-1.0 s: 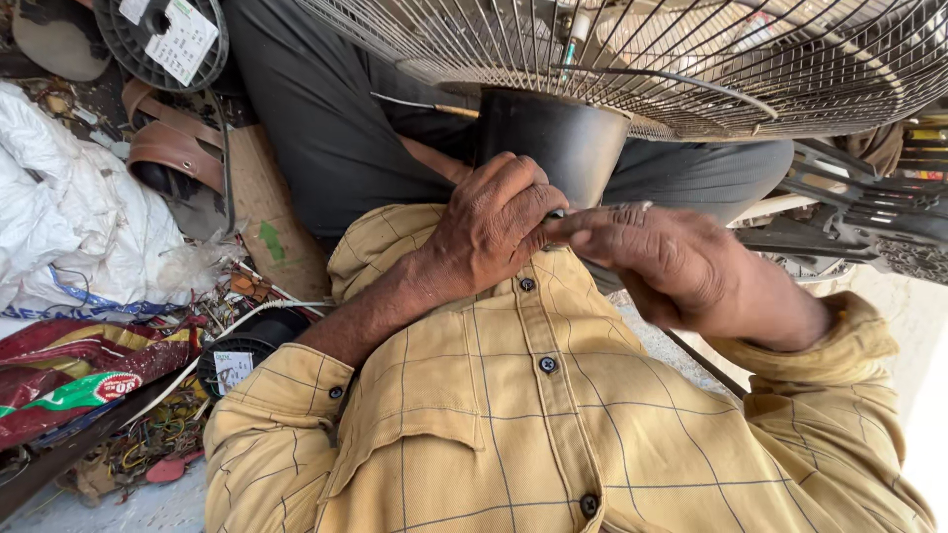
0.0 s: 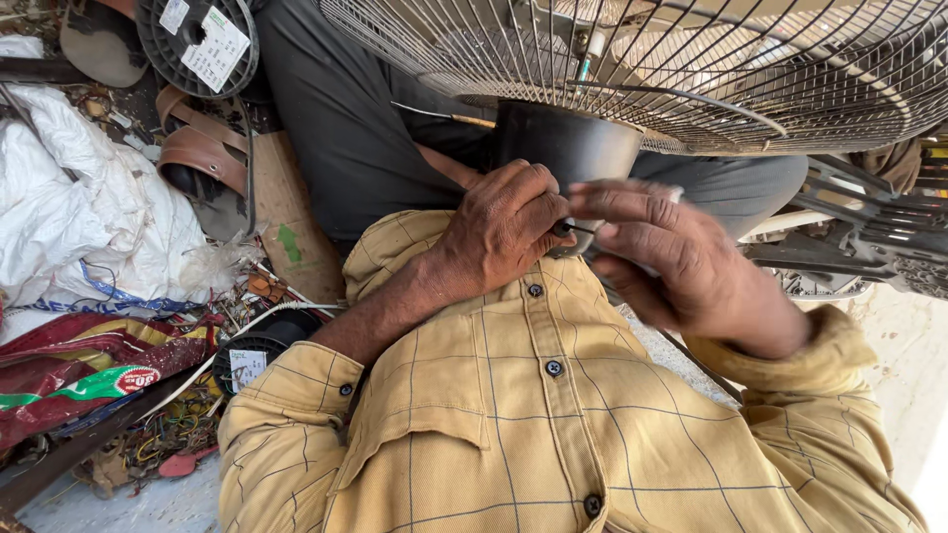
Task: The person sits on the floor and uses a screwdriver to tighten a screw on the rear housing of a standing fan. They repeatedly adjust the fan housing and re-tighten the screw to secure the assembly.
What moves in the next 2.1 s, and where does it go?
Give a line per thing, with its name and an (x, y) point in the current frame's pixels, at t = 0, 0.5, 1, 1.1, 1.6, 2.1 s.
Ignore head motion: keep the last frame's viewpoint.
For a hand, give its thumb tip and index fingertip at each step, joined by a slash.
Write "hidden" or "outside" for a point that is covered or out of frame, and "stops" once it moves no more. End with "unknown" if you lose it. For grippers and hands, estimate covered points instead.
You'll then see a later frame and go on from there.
blue-handled screwdriver: (590, 232) (621, 274) (623, 229) (613, 210) hidden hidden
left hand: (578, 243)/(576, 203) (579, 238)/(577, 210) (588, 219)/(553, 201) (579, 226)/(560, 188) (579, 214)/(573, 181) (578, 214)/(563, 176)
right hand: (597, 259)/(602, 225) (578, 277)/(582, 227) (599, 240)/(607, 190) (624, 215)/(612, 177) (586, 202)/(600, 151) (605, 178)/(626, 139)

